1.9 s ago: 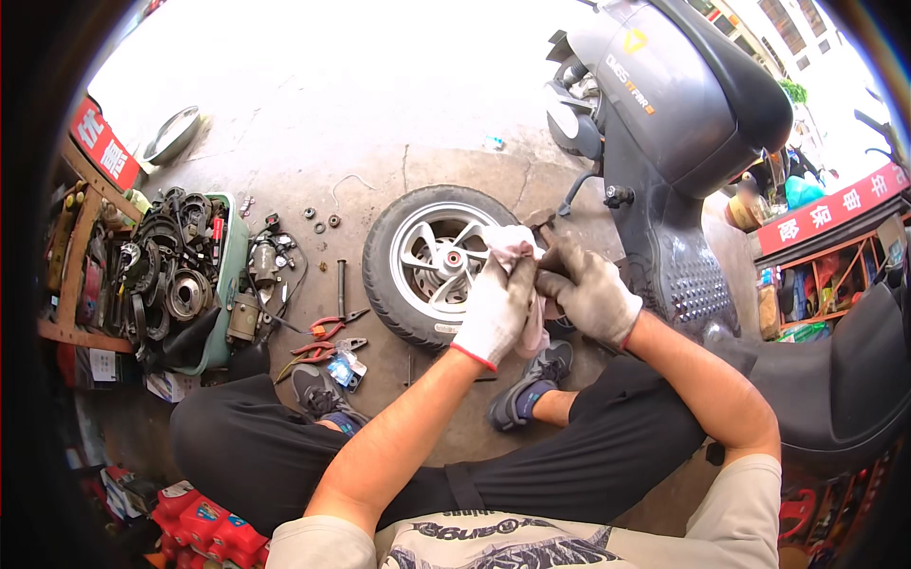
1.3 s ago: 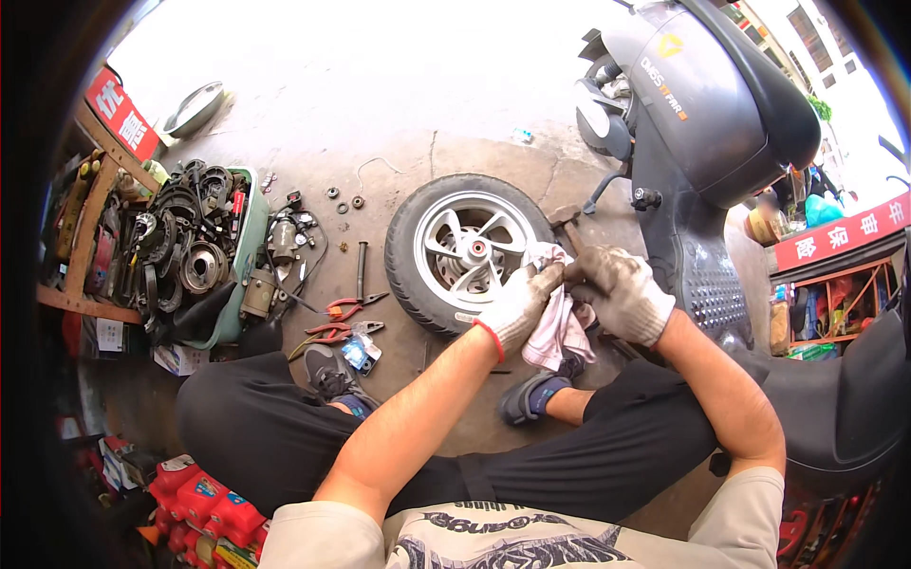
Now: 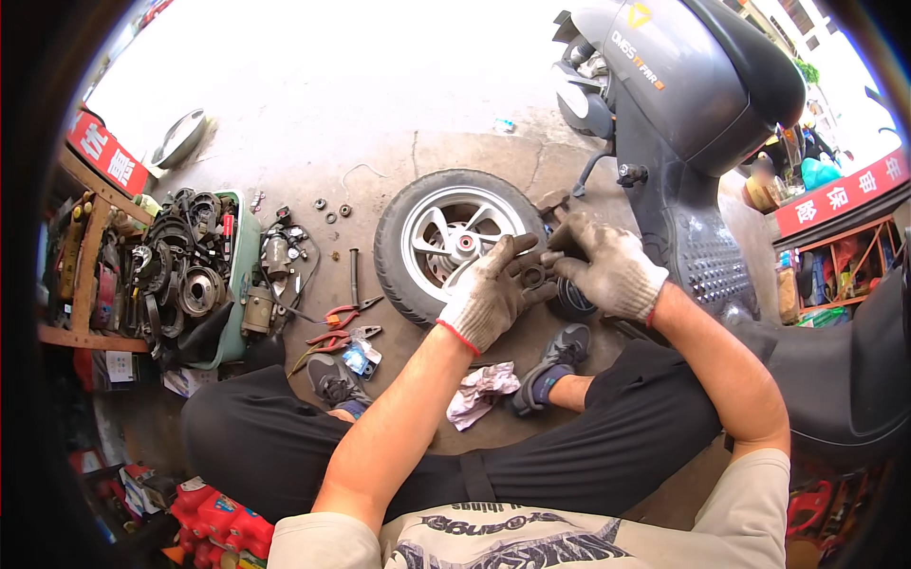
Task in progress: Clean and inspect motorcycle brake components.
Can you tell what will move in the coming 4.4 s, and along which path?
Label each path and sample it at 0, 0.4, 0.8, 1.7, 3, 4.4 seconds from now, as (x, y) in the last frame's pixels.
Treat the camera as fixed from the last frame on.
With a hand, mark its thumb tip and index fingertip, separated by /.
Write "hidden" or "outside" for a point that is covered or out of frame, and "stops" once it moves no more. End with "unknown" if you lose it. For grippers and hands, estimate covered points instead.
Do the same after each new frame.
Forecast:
dark metal sleeve: (531, 279) (536, 265) (543, 258) (546, 258) (555, 255) (541, 253)
left hand: (511, 234)/(538, 239) (535, 265)/(542, 231) (544, 269)/(543, 237) (547, 263)/(542, 237) (560, 267)/(556, 234) (547, 263)/(543, 236)

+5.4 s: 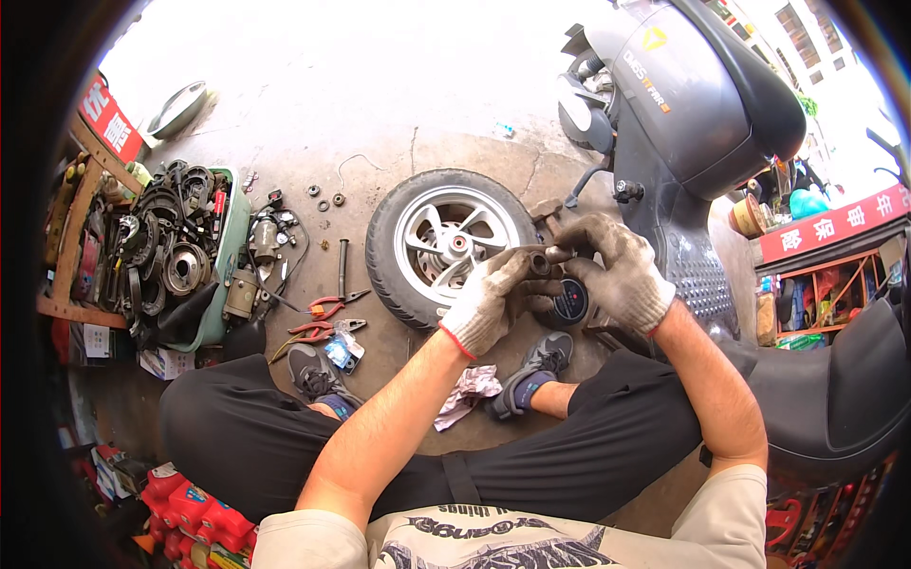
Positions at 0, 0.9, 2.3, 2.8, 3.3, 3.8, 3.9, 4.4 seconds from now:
dark metal sleeve: (539, 265) (540, 267) (539, 267) (531, 262) (509, 268) hidden hidden hidden
small steel bushing: (555, 256) (549, 264) (549, 264) (564, 252) (573, 250) (577, 252) (571, 253) (585, 245)
left hand: (526, 252)/(552, 248) (530, 254)/(547, 256) (530, 253)/(546, 255) (519, 250)/(541, 244) (499, 252)/(517, 253) (391, 260)/(391, 250) (378, 272)/(377, 257) (320, 228)/(310, 223)
right hand: (571, 262)/(566, 241) (559, 272)/(557, 254) (558, 269)/(556, 252) (572, 249)/(578, 239) (580, 247)/(584, 238) (581, 251)/(585, 239) (579, 251)/(583, 240) (590, 243)/(593, 236)

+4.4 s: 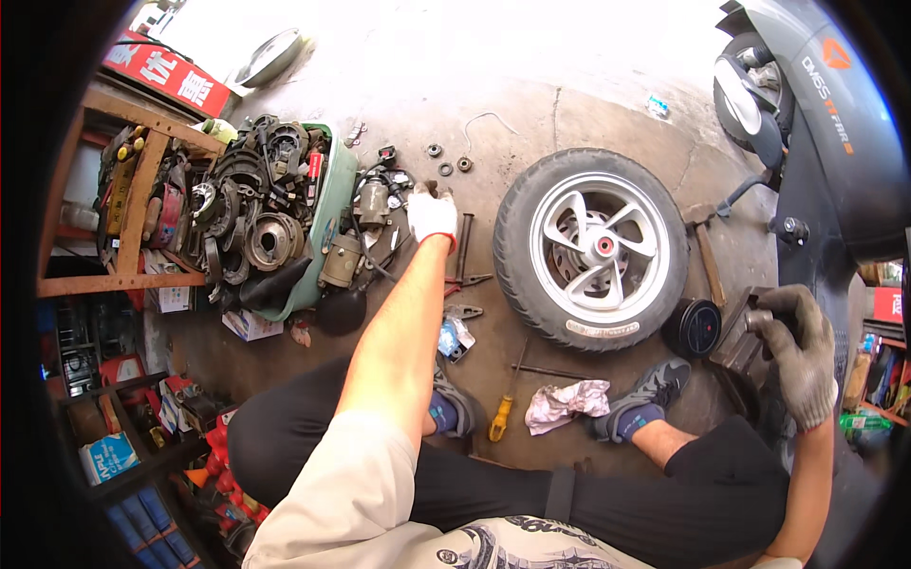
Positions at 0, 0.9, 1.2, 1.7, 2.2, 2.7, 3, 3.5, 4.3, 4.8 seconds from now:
stained pink rag: (567, 405) (567, 405) (567, 405) (567, 405) (567, 405) (567, 405) (567, 405) (541, 418) (687, 329) (682, 315)
dark metal sleeve: hidden hidden (616, 198) (681, 348) (649, 324) (594, 280) (587, 282) (596, 296) (638, 339) hidden
small steel bushing: (757, 319) (766, 266) (804, 317) (818, 377) hidden hidden hidden (632, 382) stops
dark metal spacer ring: (446, 169) (470, 139) (623, 153) (713, 331) (679, 313) (603, 255) (596, 257) (603, 273) hidden hidden
left hand: (442, 194)/(430, 185) (468, 142)/(468, 141) (580, 144)/(617, 155) (669, 292)/(705, 306) (637, 275)/(665, 279) (580, 234)/(605, 234) (574, 238)/(600, 241) (580, 251)/(608, 256) (658, 298)/(677, 294) (658, 290)/(671, 291)
right hand: (764, 321)/(767, 309) (781, 281)/(779, 266) (793, 300)/(794, 279) (812, 336)/(802, 317) (710, 352)/(714, 333) (635, 356)/(639, 352) (629, 362)/(635, 358) (561, 410)/(570, 395) (674, 340)/(691, 290) (677, 329)/(683, 285)

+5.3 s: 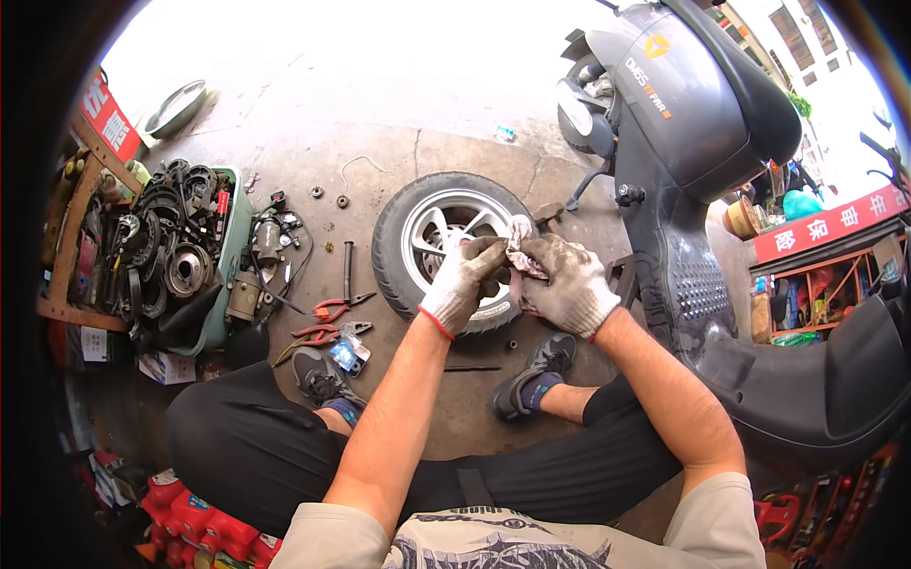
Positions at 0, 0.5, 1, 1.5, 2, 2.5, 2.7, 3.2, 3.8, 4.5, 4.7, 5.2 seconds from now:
stained pink rag: (522, 252) (538, 309) (557, 283) (553, 267) (563, 290) (561, 291) (558, 278) (555, 270) (571, 272) (567, 288) stops
dark metal spacer ring: hidden hidden (517, 250) (520, 259) (534, 260) (528, 258) (525, 258) (518, 256) (513, 249) (494, 241) stops
left hand: (503, 245)/(515, 247) (521, 256)/(522, 242) (506, 244)/(524, 234) (506, 245)/(529, 245) (538, 259)/(540, 253) (537, 262)/(539, 248) (535, 256)/(539, 250) (501, 242)/(529, 250) (492, 241)/(524, 241) (475, 232)/(509, 231) (475, 235)/(502, 223) (471, 236)/(514, 226)
right hand: (523, 274)/(520, 246) (547, 265)/(529, 256) (563, 249)/(562, 237) (549, 256)/(553, 237) (546, 259)/(560, 244) (547, 257)/(560, 244) (545, 259)/(552, 244) (550, 273)/(548, 257) (558, 260)/(566, 246) (558, 273)/(561, 256) (558, 270)/(562, 254) (560, 264)/(566, 247)

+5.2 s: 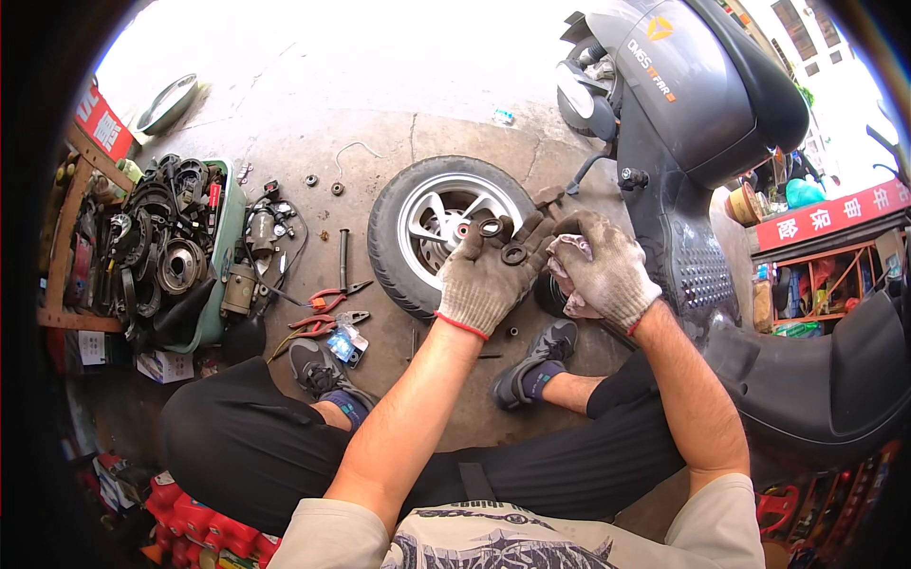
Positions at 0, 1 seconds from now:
stained pink rag: (569, 267) (514, 266)
right hand: (562, 248)/(568, 230) (508, 266)/(510, 249)

